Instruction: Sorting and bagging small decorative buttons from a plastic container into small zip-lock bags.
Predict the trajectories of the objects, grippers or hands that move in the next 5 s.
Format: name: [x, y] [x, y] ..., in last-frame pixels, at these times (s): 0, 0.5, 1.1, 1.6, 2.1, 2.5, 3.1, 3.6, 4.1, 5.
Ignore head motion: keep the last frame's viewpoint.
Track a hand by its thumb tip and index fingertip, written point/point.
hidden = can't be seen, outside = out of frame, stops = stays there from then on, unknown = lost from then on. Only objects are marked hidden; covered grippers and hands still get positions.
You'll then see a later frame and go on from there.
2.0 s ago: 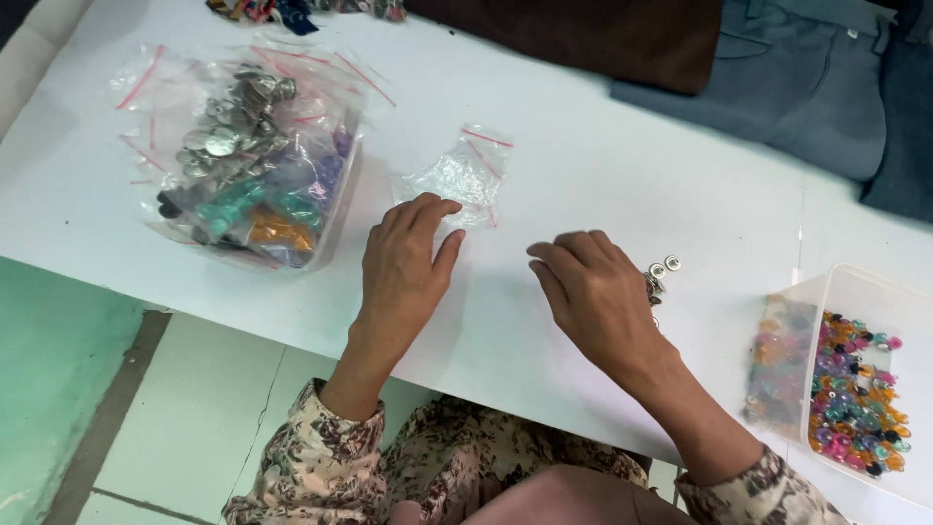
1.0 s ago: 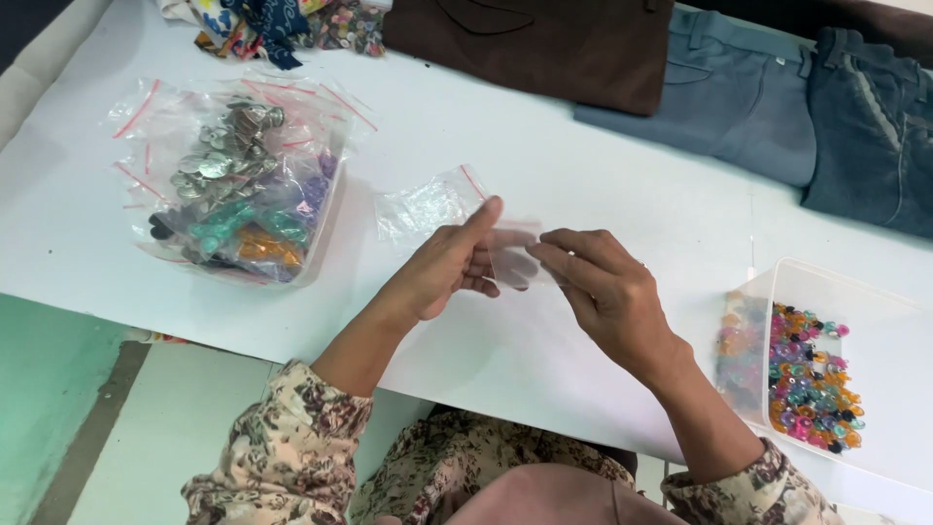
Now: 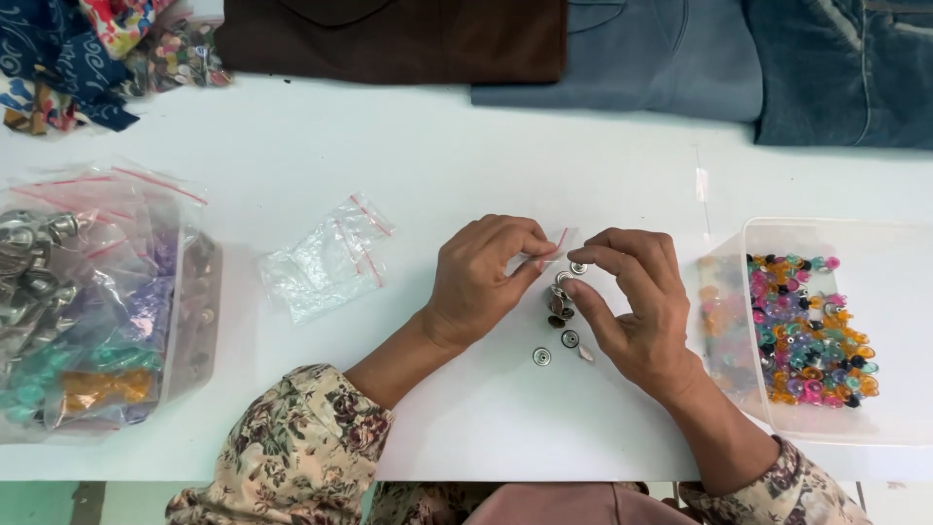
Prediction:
small clear zip-lock bag with red seal: [545, 252] [538, 253] [539, 258] [509, 226] [514, 239] [515, 242] [517, 243] [520, 251] [524, 255] [508, 231]
round silver metal button: [579, 267] [579, 267] [579, 267] [579, 267] [572, 268] [567, 269] [558, 270] [568, 251] hidden hidden
round silver metal button: [563, 279] [563, 279] [563, 279] [563, 279] [563, 279] [563, 279] hidden hidden hidden [546, 287]
left hand: [546, 256]/[544, 251] [550, 264]/[541, 257] [555, 308]/[567, 235] [537, 264]/[538, 206] [544, 274]/[545, 214] [544, 279]/[548, 216] [546, 280]/[548, 217] [545, 285]/[549, 223] [549, 291]/[552, 228] [532, 267]/[532, 204]
right hand: [570, 278]/[577, 254] [548, 274]/[552, 265] [572, 299]/[549, 273] [591, 252]/[576, 234] [583, 265]/[571, 257] [569, 277]/[560, 264] [564, 270]/[559, 264] [579, 250]/[570, 241] [573, 253]/[564, 245] [560, 296]/[542, 277]

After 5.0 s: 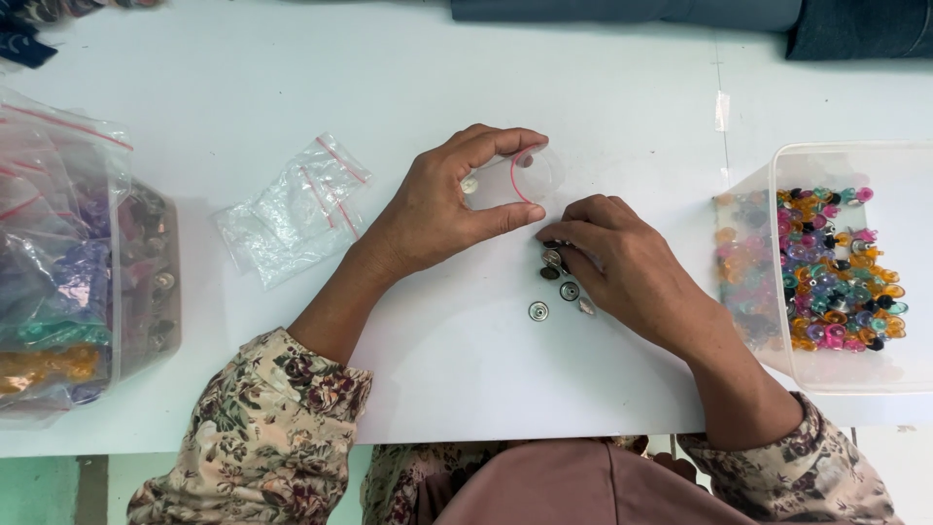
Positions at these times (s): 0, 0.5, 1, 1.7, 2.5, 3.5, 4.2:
small clear zip-lock bag with red seal: [507, 179] [519, 191] [530, 210] [520, 197] [522, 198] [516, 189] [511, 180]
round silver metal button: [551, 242] [559, 201] [569, 208] hidden hidden hidden hidden
round silver metal button: hidden hidden hidden [570, 228] [580, 208] hidden hidden
left hand: [536, 221]/[536, 147] [543, 233]/[545, 160] [556, 247]/[560, 176] [549, 234]/[550, 160] [547, 236]/[551, 162] [543, 229]/[544, 153] [539, 219]/[539, 146]
right hand: [568, 252]/[548, 232] [575, 231]/[561, 208] [584, 204]/[578, 192] [585, 227]/[573, 207] [582, 219]/[576, 201] [604, 200]/[586, 192] [570, 253]/[561, 238]

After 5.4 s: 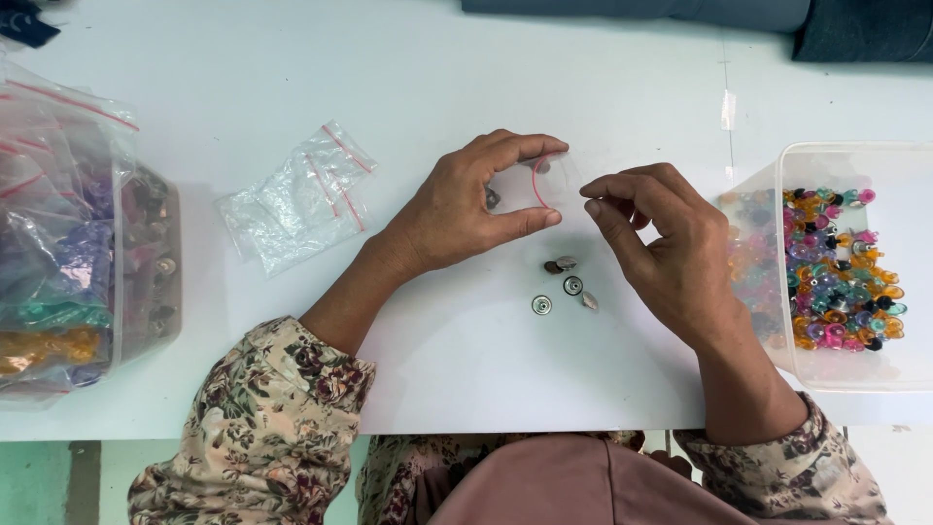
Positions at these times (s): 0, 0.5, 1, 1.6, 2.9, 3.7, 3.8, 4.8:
small clear zip-lock bag with red seal: [528, 185] [507, 158] [531, 188] [539, 200] [521, 172] [535, 195] [535, 197] [529, 180]
round silver metal button: [566, 262] [568, 261] [587, 216] [588, 196] hidden hidden hidden hidden
dark round metal button: [553, 267] [553, 267] [553, 267] [553, 267] hidden [577, 189] [569, 191] hidden
round silver metal button: [590, 300] [590, 300] [590, 300] [590, 300] [590, 300] [590, 300] [590, 300] [597, 260]
left hand: [556, 226]/[559, 150] [537, 192]/[533, 118] [559, 224]/[561, 152] [566, 237]/[570, 165] [547, 209]/[548, 137] [561, 231]/[564, 161] [560, 233]/[563, 162] [556, 212]/[562, 148]
right hand: [594, 202]/[591, 191] [573, 279]/[559, 251] [587, 229]/[579, 211] [592, 204]/[582, 184] [554, 266]/[541, 254] [588, 208]/[573, 198] [588, 208]/[570, 196] [596, 272]/[584, 254]

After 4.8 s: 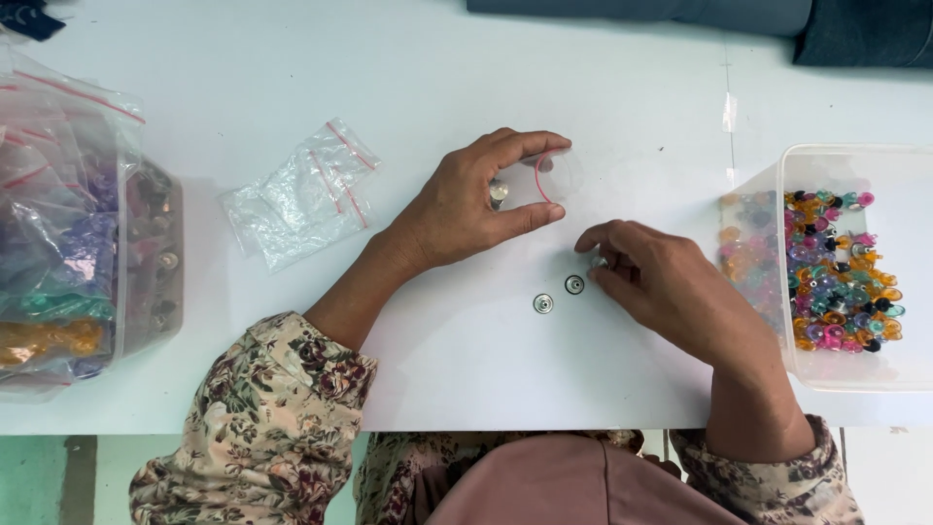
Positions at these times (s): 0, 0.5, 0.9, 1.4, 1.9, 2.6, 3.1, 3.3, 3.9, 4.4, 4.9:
small clear zip-lock bag with red seal: [531, 181] [552, 213] [549, 209] [523, 167] [543, 196] [555, 219] [518, 150] [505, 130] [530, 176] [556, 220] [559, 225]
round silver metal button: [598, 261] [600, 225] hidden hidden hidden hidden hidden hidden hidden hidden hidden
round silver metal button: [574, 284] [574, 284] [574, 284] [568, 286] [602, 233] [594, 224] hidden hidden hidden hidden hidden
round silver metal button: [544, 303] [544, 303] [544, 303] [544, 303] [544, 303] [544, 303] [544, 303] [544, 303] [556, 272] [601, 228] [584, 235]
left hand: [558, 213]/[564, 149] [575, 247]/[588, 182] [573, 242]/[586, 176] [552, 197]/[559, 132] [566, 229]/[578, 162] [578, 255]/[593, 187] [543, 182]/[549, 120] [528, 160]/[535, 101] [554, 209]/[558, 139] [583, 256]/[595, 182] [586, 262]/[601, 188]
right hand: [596, 273]/[585, 255] [602, 229]/[598, 215] [604, 227]/[604, 211] [571, 289]/[563, 290] [610, 228]/[603, 230] [607, 223]/[607, 219] [582, 247]/[578, 237] [543, 310]/[530, 281] [564, 281]/[550, 268] [608, 235]/[612, 239] [599, 238]/[606, 235]

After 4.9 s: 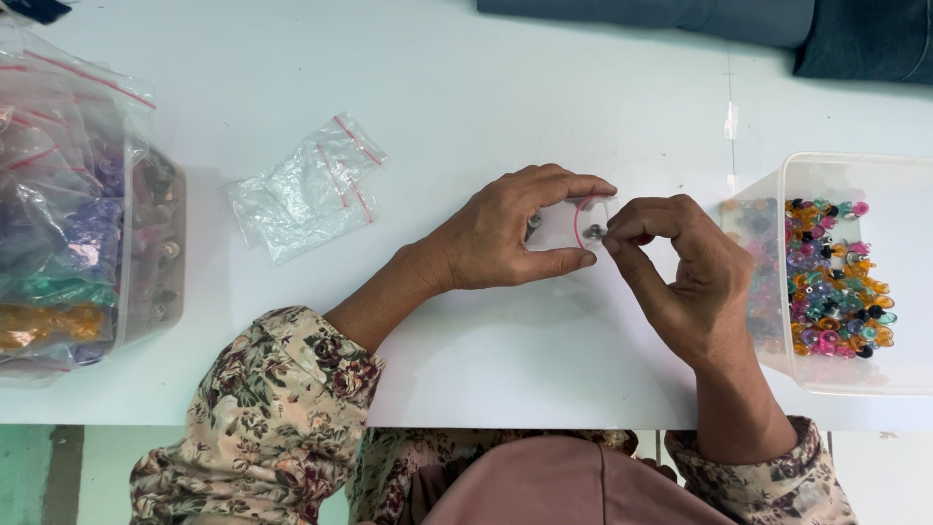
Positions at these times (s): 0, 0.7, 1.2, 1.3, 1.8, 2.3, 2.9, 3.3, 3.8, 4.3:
small clear zip-lock bag with red seal: [569, 223] [551, 201] [639, 168] [640, 175] [609, 166] [600, 178] [608, 194] [612, 195] [605, 166] [621, 174]
left hand: [595, 261]/[611, 188] [541, 172]/[597, 159] [591, 235]/[599, 198] [588, 225]/[596, 192] [589, 225]/[588, 186] [593, 227]/[589, 189] [584, 213]/[580, 203] [588, 216]/[584, 208] [585, 205]/[580, 201] [589, 228]/[593, 191]
right hand: [609, 237]/[617, 234] [564, 249]/[582, 198] [602, 211]/[611, 203] [595, 217]/[605, 201] [586, 226]/[594, 227] [617, 198]/[600, 216] [599, 209]/[597, 211] [622, 191]/[605, 204] [579, 221]/[588, 215] [609, 202]/[608, 185]

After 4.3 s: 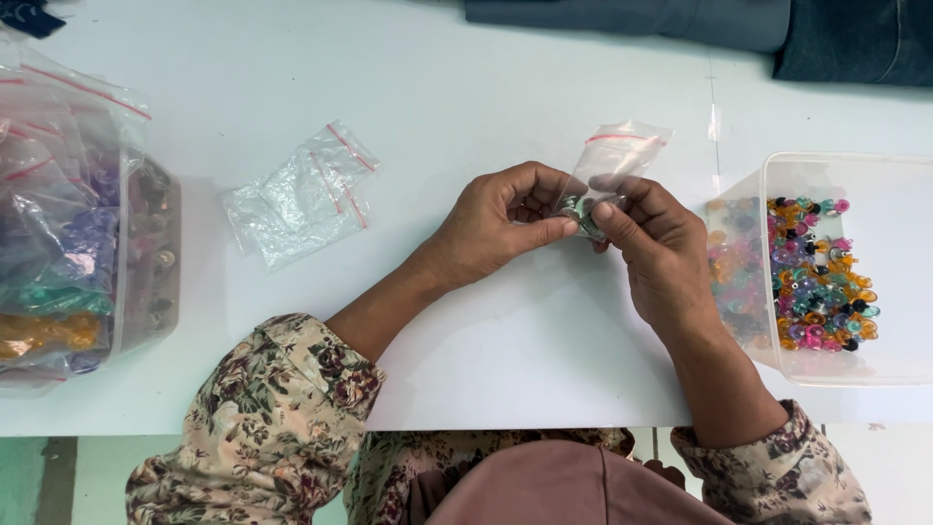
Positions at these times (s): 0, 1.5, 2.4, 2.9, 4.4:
small clear zip-lock bag with red seal: [609, 178] [590, 195] [600, 207] [600, 209] [577, 214]
left hand: [579, 231]/[583, 195] [569, 222]/[565, 207] [574, 216]/[578, 218] [580, 228]/[582, 230] [570, 209]/[550, 220]
right hand: [598, 205]/[597, 189] [579, 223]/[581, 207] [604, 201]/[603, 203] [618, 193]/[612, 197] [565, 231]/[571, 230]

